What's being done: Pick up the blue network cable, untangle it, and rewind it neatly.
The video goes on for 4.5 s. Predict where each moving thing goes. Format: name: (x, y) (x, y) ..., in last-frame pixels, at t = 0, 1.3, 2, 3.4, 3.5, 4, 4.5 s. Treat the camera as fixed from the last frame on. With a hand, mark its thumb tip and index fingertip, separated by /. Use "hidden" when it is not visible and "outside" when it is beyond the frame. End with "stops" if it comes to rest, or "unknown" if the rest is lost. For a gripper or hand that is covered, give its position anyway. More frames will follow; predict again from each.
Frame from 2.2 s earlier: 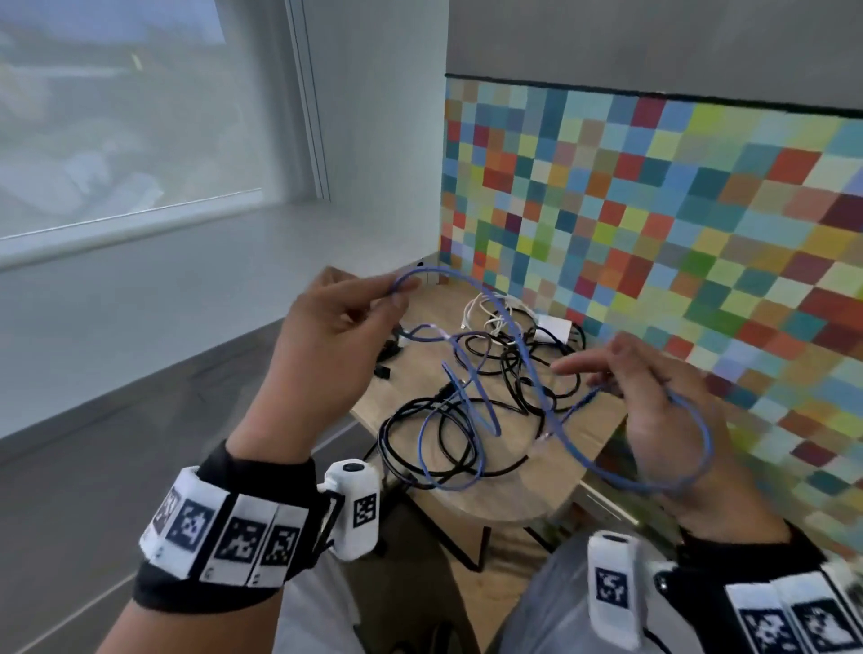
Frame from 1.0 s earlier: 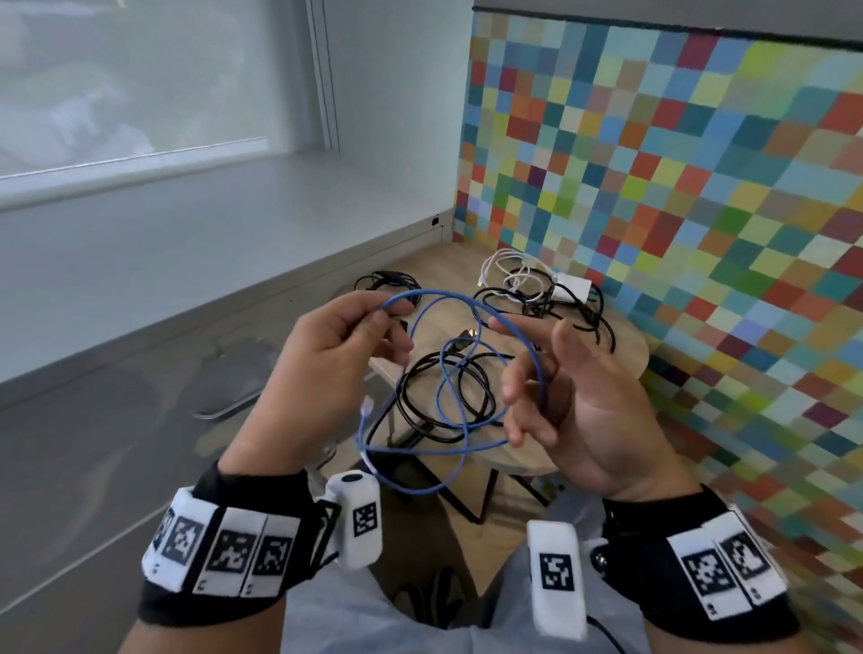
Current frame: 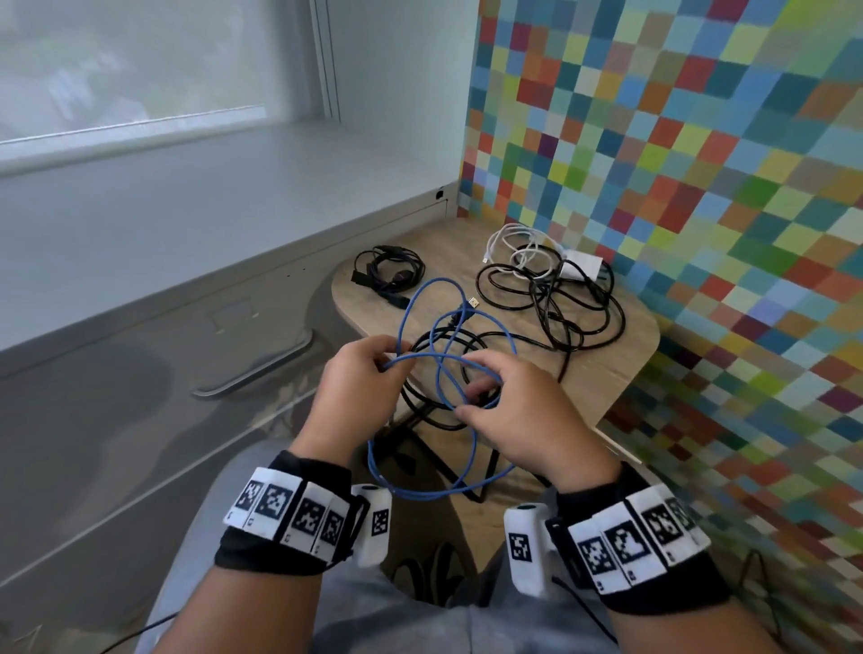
blue network cable: (442, 378) (489, 259) (480, 273) (649, 347) (646, 349) (550, 294) (528, 339)
left hand: (412, 353)/(415, 352) (358, 254)/(368, 294) (338, 253)/(355, 292) (568, 265)/(578, 303) (557, 267)/(571, 301) (429, 247)/(451, 275) (497, 328)/(524, 341)
right hand: (453, 405)/(454, 355) (628, 281)/(635, 293) (688, 307)/(677, 292) (726, 324)/(687, 299) (640, 348)/(632, 315) (681, 364)/(649, 358) (516, 407)/(497, 396)

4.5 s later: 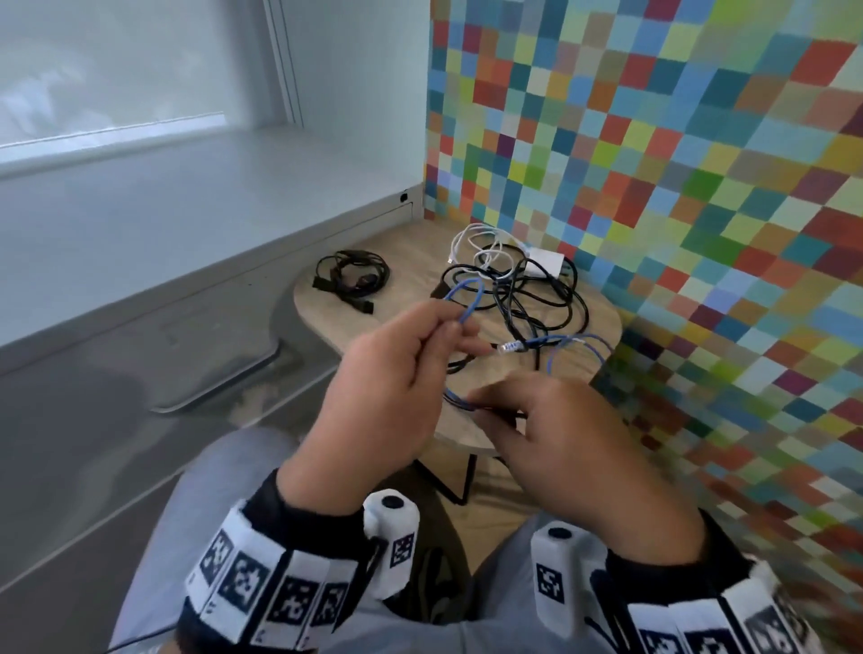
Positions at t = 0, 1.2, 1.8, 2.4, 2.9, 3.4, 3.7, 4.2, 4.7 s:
blue network cable: (479, 337) (369, 301) (503, 344) (475, 374) (448, 364) (447, 365) (467, 353) (444, 314) (467, 326)
left hand: (445, 327)/(473, 339) (293, 272)/(316, 297) (513, 361)/(491, 396) (439, 346)/(427, 396) (390, 302)/(398, 343) (396, 303)/(380, 363) (403, 290)/(406, 335) (354, 264)/(368, 303) (487, 340)/(462, 370)
right hand: (472, 406)/(453, 396) (510, 360)/(500, 348) (476, 411)/(478, 418) (488, 360)/(489, 378) (454, 359)/(477, 388) (471, 368)/(465, 377) (486, 355)/(494, 358) (569, 358)/(549, 347) (468, 394)/(478, 412)

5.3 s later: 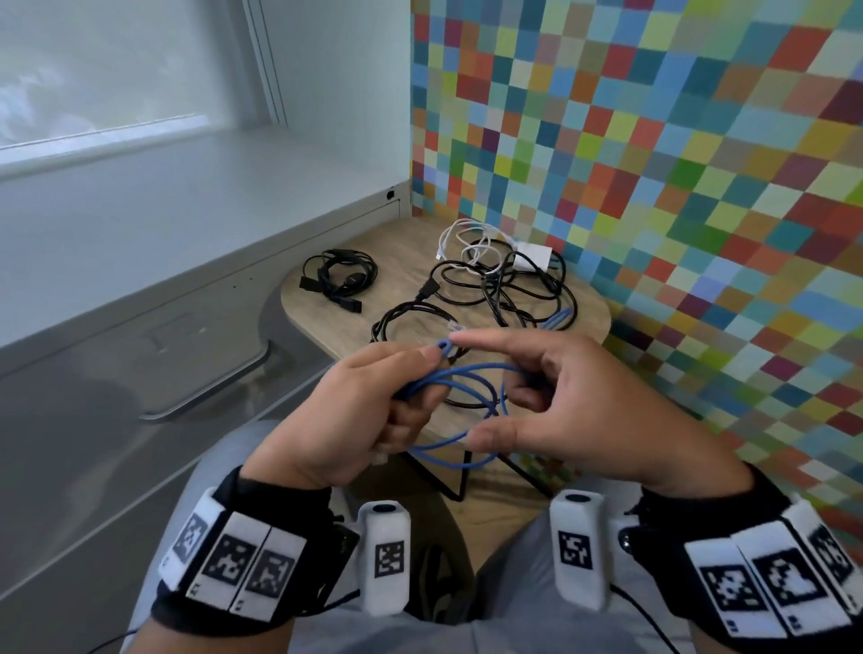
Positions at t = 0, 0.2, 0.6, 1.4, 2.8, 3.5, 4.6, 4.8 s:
blue network cable: (461, 402) (438, 398) (418, 387) (330, 323) (359, 283) (432, 302) (429, 399) (387, 391)
left hand: (434, 353)/(427, 405) (413, 345)/(406, 400) (379, 322)/(389, 367) (254, 294)/(272, 320) (272, 254)/(295, 284) (468, 317)/(451, 341) (395, 338)/(398, 387) (335, 325)/(339, 380)
right hand: (469, 448)/(447, 332) (432, 405)/(436, 376) (435, 352)/(429, 369) (516, 332)/(510, 325) (545, 339)/(544, 324) (451, 381)/(442, 387) (437, 352)/(422, 345) (434, 335)/(426, 321)

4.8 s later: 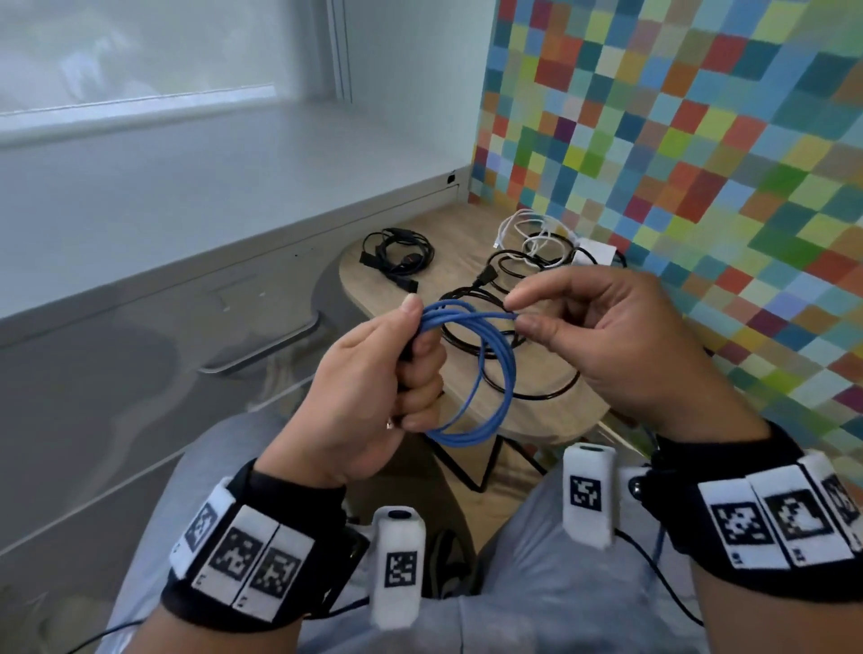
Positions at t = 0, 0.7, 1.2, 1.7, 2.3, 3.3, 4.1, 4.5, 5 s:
blue network cable: (461, 369) (431, 341) (465, 352) (486, 355) (497, 332) (486, 324) (449, 277) (483, 276) (481, 298)
left hand: (418, 298)/(418, 352) (374, 287)/(386, 338) (421, 292)/(434, 340) (443, 285)/(468, 327) (462, 278)/(476, 323) (422, 260)/(449, 304) (374, 238)/(411, 272) (414, 249)/(445, 290) (429, 253)/(456, 287)
right hand: (510, 319)/(506, 305) (426, 325)/(430, 303) (467, 343)/(449, 287) (468, 366)/(508, 302) (531, 329)/(505, 352) (598, 287)/(579, 285) (525, 336)/(531, 283) (482, 332)/(487, 327) (509, 321)/(510, 293)

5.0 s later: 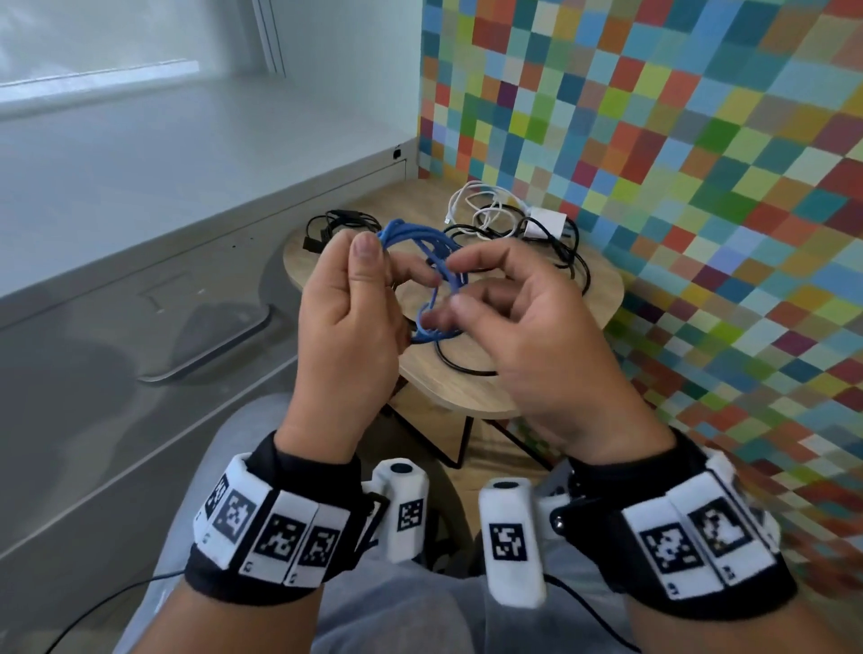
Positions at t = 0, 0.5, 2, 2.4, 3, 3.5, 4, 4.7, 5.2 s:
blue network cable: (421, 276) (351, 281) (259, 287) (332, 257) (424, 237) (449, 250) (438, 252) (271, 234) (337, 252)
left hand: (358, 232)/(394, 266) (259, 225)/(291, 275) (165, 253)/(213, 281) (219, 224)/(277, 295) (334, 223)/(380, 279) (382, 245)/(413, 295) (392, 264)/(417, 297) (227, 268)/(273, 294) (293, 285)/(327, 308)
right hand: (452, 298)/(451, 268) (518, 267)/(511, 255) (407, 355)/(406, 348) (443, 303)/(437, 301) (452, 276)/(445, 262) (480, 279)/(465, 267) (476, 267)/(465, 257) (390, 301)/(376, 254) (381, 295)/(366, 272)

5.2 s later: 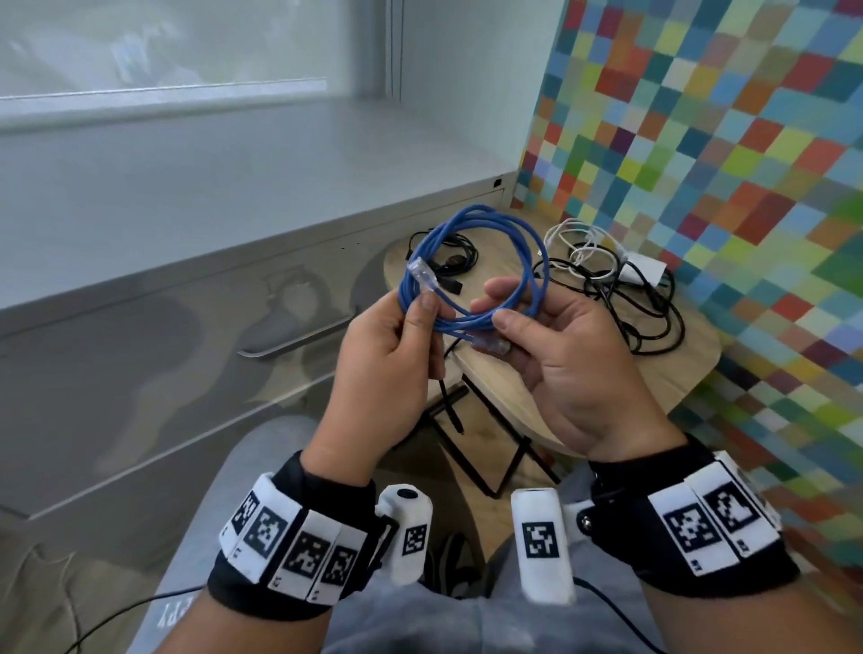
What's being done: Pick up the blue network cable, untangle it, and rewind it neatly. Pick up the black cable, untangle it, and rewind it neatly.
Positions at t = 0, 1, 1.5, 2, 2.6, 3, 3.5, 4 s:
blue network cable: (475, 272) (475, 277) (467, 282) (408, 266) (480, 226) (511, 226) (509, 233) (509, 233)
left hand: (425, 296)/(450, 322) (441, 315)/(467, 309) (437, 322)/(445, 313) (384, 293)/(391, 294) (466, 234)/(467, 241) (497, 227)/(491, 241) (457, 270)/(447, 266) (421, 281)/(424, 270)
right hand: (497, 317)/(489, 294) (501, 346)/(505, 283) (502, 347)/(505, 289) (515, 366)/(516, 321) (528, 375)/(521, 351) (531, 380)/(526, 353) (535, 385)/(530, 360) (537, 391)/(532, 367)

